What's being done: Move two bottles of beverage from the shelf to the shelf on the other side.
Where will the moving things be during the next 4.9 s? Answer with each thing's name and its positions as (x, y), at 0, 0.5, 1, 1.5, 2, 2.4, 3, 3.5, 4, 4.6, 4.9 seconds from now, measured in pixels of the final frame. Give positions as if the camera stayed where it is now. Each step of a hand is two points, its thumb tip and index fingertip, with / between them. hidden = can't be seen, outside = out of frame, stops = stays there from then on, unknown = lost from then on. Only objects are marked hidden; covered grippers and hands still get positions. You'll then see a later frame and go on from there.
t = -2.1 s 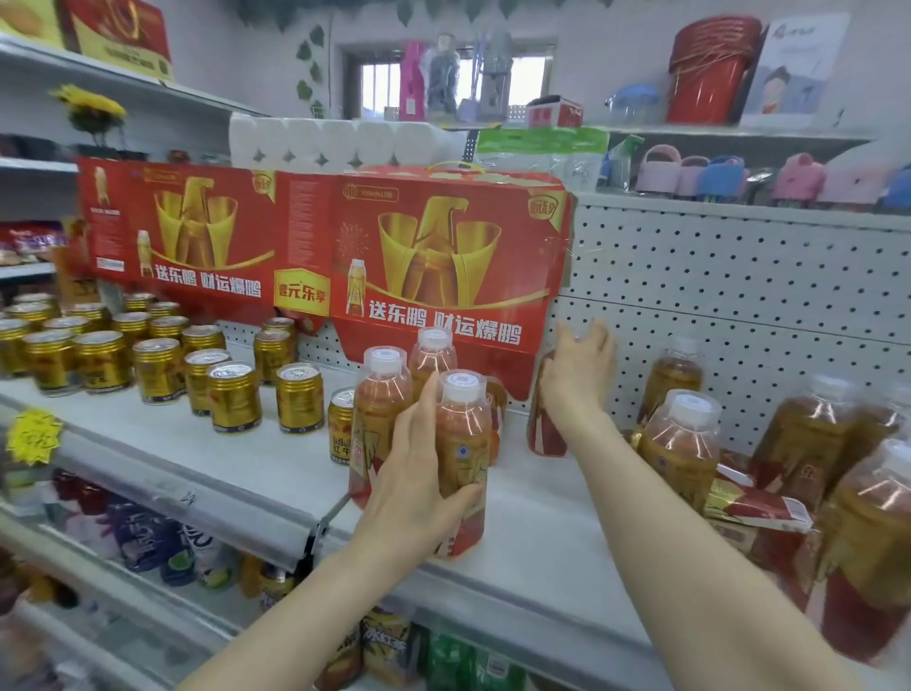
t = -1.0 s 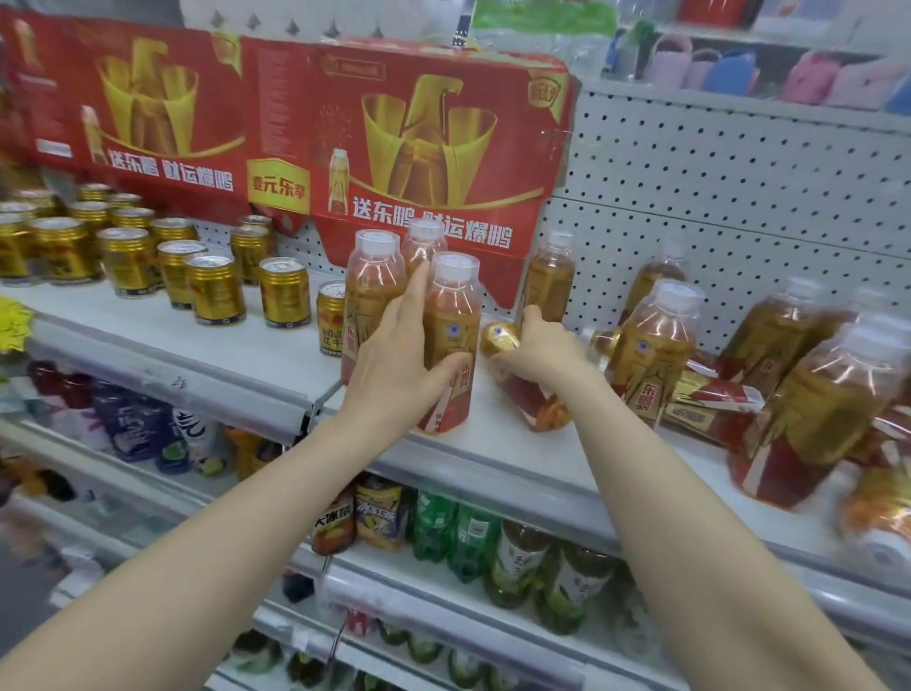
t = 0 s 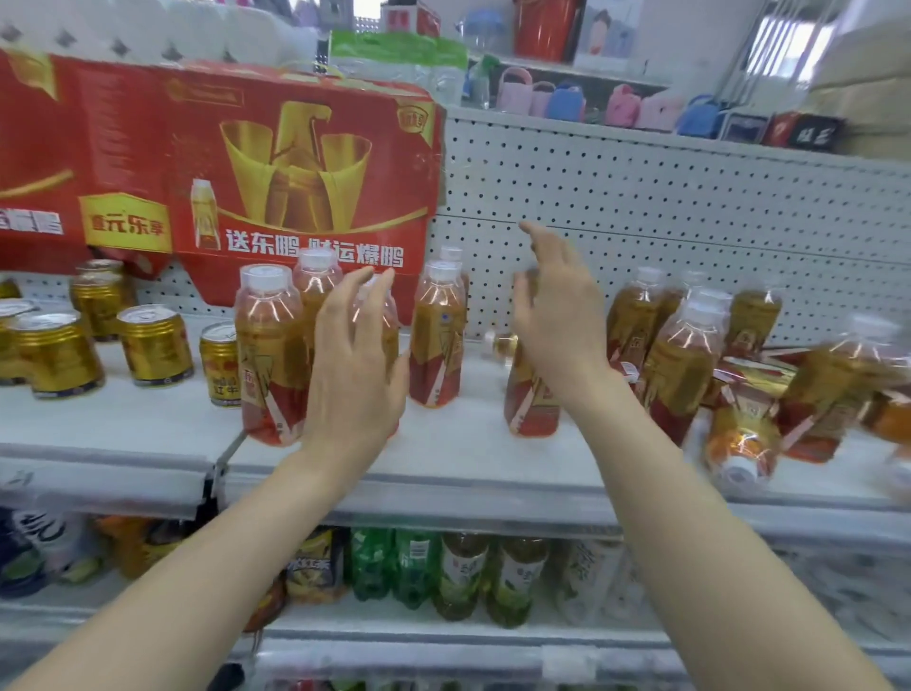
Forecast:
gold and red drink bottle: (532, 382) (554, 359) (489, 372) (471, 367) (468, 366) (467, 367) (459, 368) stops
gold and red drink bottle: (680, 368) (680, 382) (583, 370) (502, 335) (503, 316) stops
gold and red drink bottle: (603, 378) (603, 378) (603, 378) (603, 378) (592, 373) (606, 370) (590, 364) (576, 359) (570, 366) stops
left hand: (398, 350)/(378, 272) (586, 360)/(529, 290) (514, 361)/(467, 293) (497, 357)/(439, 289) (491, 374)/(433, 303) (485, 377)/(431, 303) (573, 398)/(513, 328) (574, 387)/(514, 328) (573, 387)/(514, 333) (584, 388)/(519, 334) (585, 390)/(524, 333)
right hand: (524, 272)/(527, 219) (658, 335)/(690, 295) (554, 326)/(571, 277) (474, 302)/(488, 254) (544, 382)/(554, 347) (557, 346)/(568, 318) (591, 375)/(565, 344) (560, 363)/(561, 338) (557, 377)/(579, 368) (574, 341)/(599, 318) (575, 343)/(596, 323)

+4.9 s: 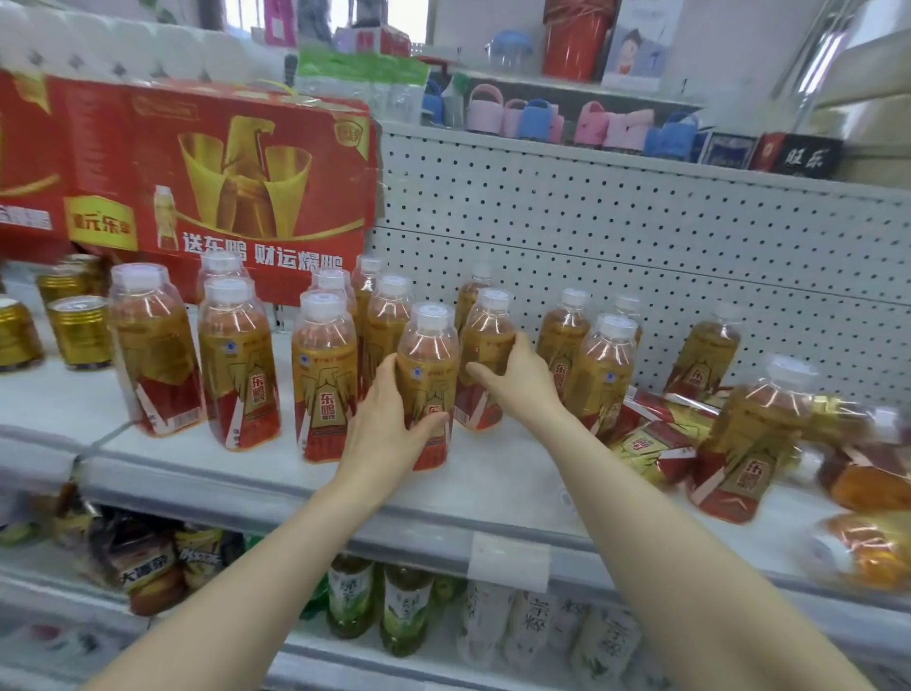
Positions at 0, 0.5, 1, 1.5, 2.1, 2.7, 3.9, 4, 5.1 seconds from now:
gold and red drink bottle: (652, 452) (652, 452) (620, 469) (534, 428) (504, 415) hidden (517, 411) stops
gold and red drink bottle: (752, 439) (752, 439) (752, 439) (752, 439) (752, 439) (752, 439) (698, 452) (665, 449) (619, 430)
gold and red drink bottle: (599, 373) (599, 373) (596, 377) (570, 378) (562, 376) (578, 361) stops
gold and red drink bottle: (863, 549) (863, 549) (863, 549) (863, 549) (863, 549) (863, 549) (843, 490) (811, 459) (634, 394)
left hand: (452, 411)/(400, 347) (485, 457)/(477, 401) (626, 509)/(594, 446) (567, 416)/(514, 351) (552, 397)/(504, 323) (598, 402)/(593, 324) (738, 472)/(670, 416) (703, 468)/(635, 410) (662, 448)/(675, 373)
right hand: (468, 362)/(505, 344) (619, 424)/(623, 387) (618, 393)/(651, 354) (561, 379)/(590, 354) (551, 376)/(579, 352) (689, 437)/(696, 391) (858, 509)/(848, 453) (828, 472)/(834, 438) (742, 423)/(746, 369)

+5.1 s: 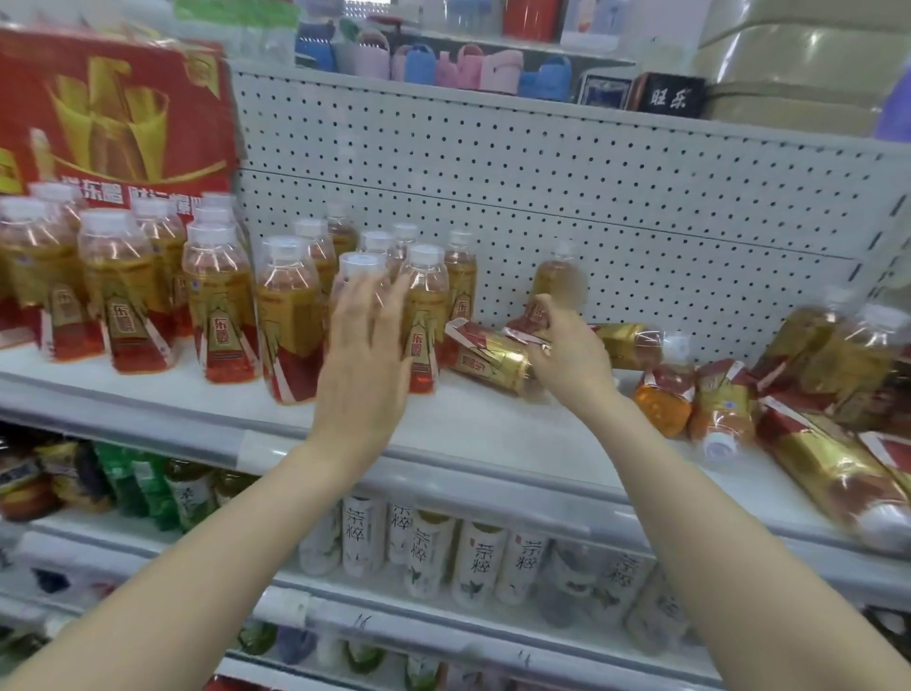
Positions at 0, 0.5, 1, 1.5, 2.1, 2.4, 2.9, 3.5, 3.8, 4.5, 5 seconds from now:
gold and red drink bottle: (491, 356) (496, 365) (504, 339) (474, 345) (481, 335) stops
gold and red drink bottle: (530, 333) (581, 347) (600, 316) (525, 299) stops
gold and red drink bottle: (641, 346) (641, 346) (641, 346) (641, 346) (641, 346) (641, 346) (636, 345) (590, 355) (587, 356) (582, 355) (577, 351)
gold and red drink bottle: (665, 399) (665, 399) (665, 399) (665, 399) (665, 399) (665, 399) (665, 399) (662, 392) (666, 328) (720, 326) (720, 326)
gold and red drink bottle: (723, 406) (723, 406) (723, 406) (723, 406) (723, 406) (723, 406) (723, 406) (723, 406) (723, 406) (723, 406) (743, 409)
left hand: (404, 351)/(391, 273) (503, 377)/(536, 329) (548, 342)/(519, 297) (514, 332)/(470, 296) (508, 327)/(471, 259) (581, 348)/(587, 296) (632, 374)/(626, 319) (622, 346)/(583, 327) (614, 362)/(573, 317) (611, 361)/(567, 298) (760, 449)/(718, 388)
right hand: (531, 343)/(540, 293) (598, 400)/(593, 353) (583, 298)/(591, 275) (493, 272)/(523, 236) (578, 281)/(577, 255) (708, 333)/(695, 313) (714, 358)/(710, 360) (606, 363)/(631, 367) (607, 310)/(630, 287) (636, 319)/(650, 279) (818, 439)/(824, 409)

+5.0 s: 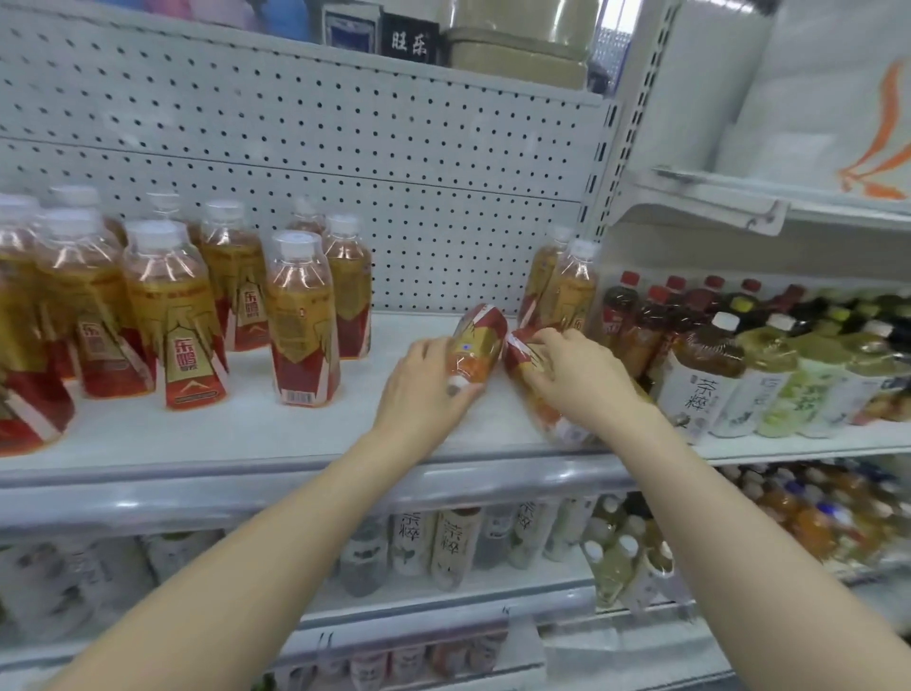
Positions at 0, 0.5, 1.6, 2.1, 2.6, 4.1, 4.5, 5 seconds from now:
gold and red drink bottle: (474, 349) (459, 332) (400, 325) (417, 336) (425, 336) (417, 330) stops
gold and red drink bottle: (545, 392) (522, 362) (473, 307) (482, 274) stops
gold and red drink bottle: (624, 396) (624, 396) hidden (597, 389) (547, 345) (498, 338) stops
gold and red drink bottle: (567, 292) (567, 292) (567, 292) (567, 292) (567, 292) (610, 316) (585, 307) (595, 303)
left hand: (481, 383)/(449, 333) (455, 344)/(433, 308) (428, 289)/(379, 230) (441, 332)/(390, 257) (449, 335)/(399, 257) (560, 308)/(519, 256) stops
right hand: (527, 365)/(537, 337) (532, 401)/(525, 345) (470, 264)/(478, 225) (597, 437)/(628, 379) (541, 307)/(581, 263) (586, 293)/(617, 247) (552, 289)/(584, 237) (560, 284)/(589, 239)

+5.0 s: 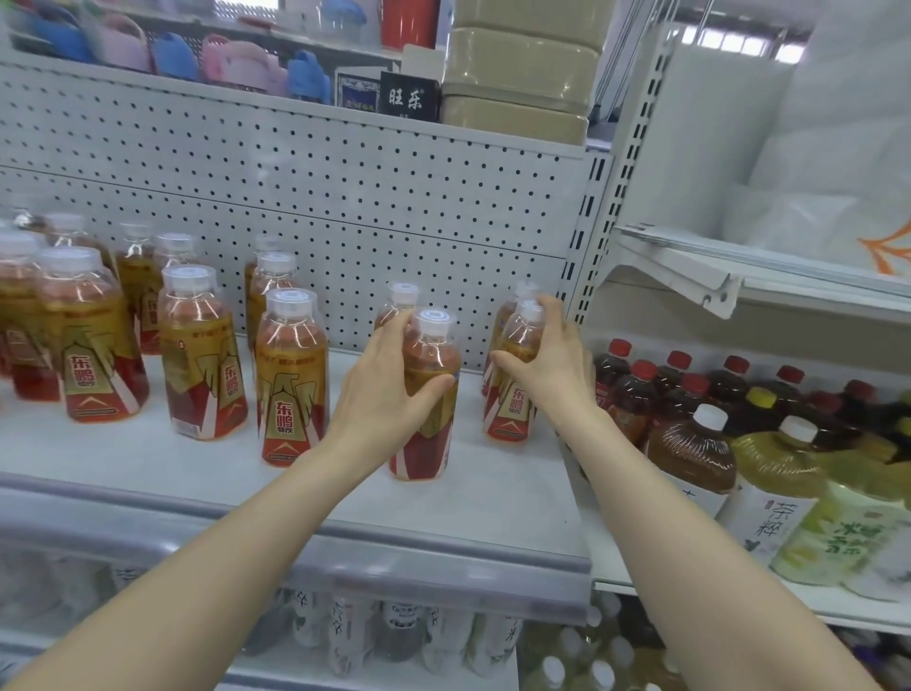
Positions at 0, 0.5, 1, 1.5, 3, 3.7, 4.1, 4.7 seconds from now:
gold and red drink bottle: (292, 378) (292, 378) (292, 378) (292, 378) (330, 384) (328, 382) (313, 382) (316, 360)
gold and red drink bottle: (399, 309) (399, 309) (399, 309) (399, 309) (399, 309) (399, 309) (399, 309) (417, 334)
gold and red drink bottle: (426, 395) (426, 394) (424, 392) (424, 393) (503, 410) (514, 415) (516, 407) (516, 407)
gold and red drink bottle: (514, 373) (520, 366) (520, 366) (511, 372) (493, 363) stops
left hand: (453, 373)/(416, 308) (451, 376)/(420, 311) (450, 372)/(422, 307) (449, 375)/(414, 308) (354, 411)/(330, 336) (355, 411)/(331, 338) (344, 410)/(316, 337) (345, 389)/(316, 320)
right hand: (495, 346)/(537, 300) (515, 286)/(525, 271) (531, 262)/(532, 261) (499, 334)/(526, 295) (486, 375)/(557, 319) (510, 382)/(556, 329) (451, 383)/(469, 329) (398, 346)/(456, 319)

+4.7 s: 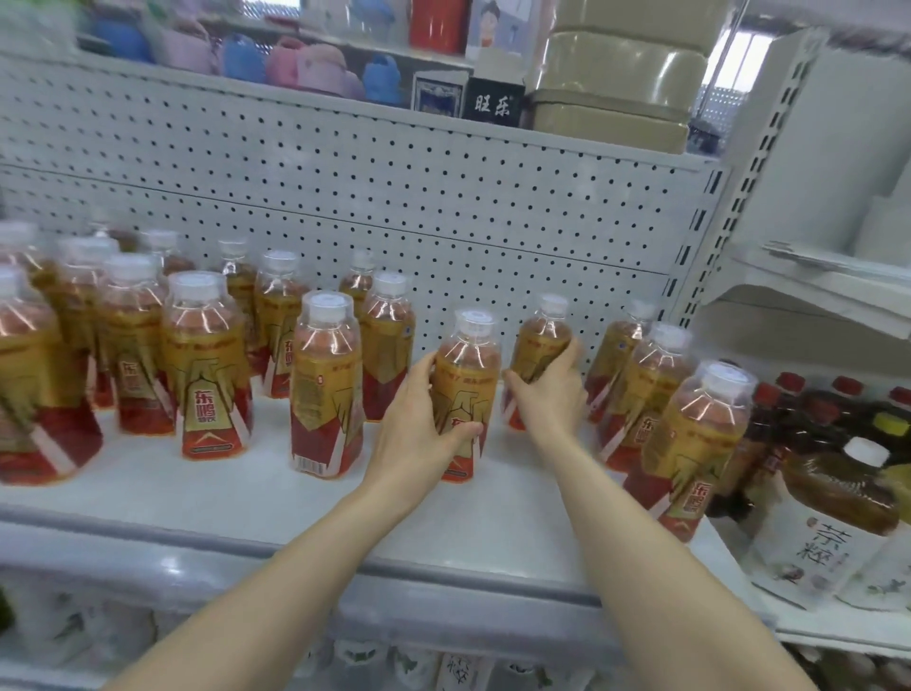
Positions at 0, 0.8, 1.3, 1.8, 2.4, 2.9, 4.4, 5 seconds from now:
gold and red drink bottle: (326, 385) (326, 385) (326, 381) (371, 387) (443, 402) (464, 407) (571, 435) (550, 438)
gold and red drink bottle: (386, 346) (386, 346) (386, 346) (386, 346) (376, 345) (388, 355) (383, 411) (391, 408)
gold and red drink bottle: (464, 395) (451, 390) (469, 392) (541, 385) (505, 376) stops
gold and red drink bottle: (538, 359) (500, 337) stops
left hand: (483, 423)/(448, 348) (370, 409)/(367, 361) (355, 421)/(311, 357) (396, 427)/(349, 362) (363, 400)/(351, 334) (408, 377)/(373, 339) (398, 452)/(373, 384) (328, 420)/(315, 358)
right hand: (507, 370)/(568, 341) (472, 363)/(515, 341) (456, 392)/(521, 362) (528, 390)/(592, 366) (424, 375)/(487, 328) (431, 386)/(508, 339) (553, 404)/(625, 366) (357, 408)/(416, 359)

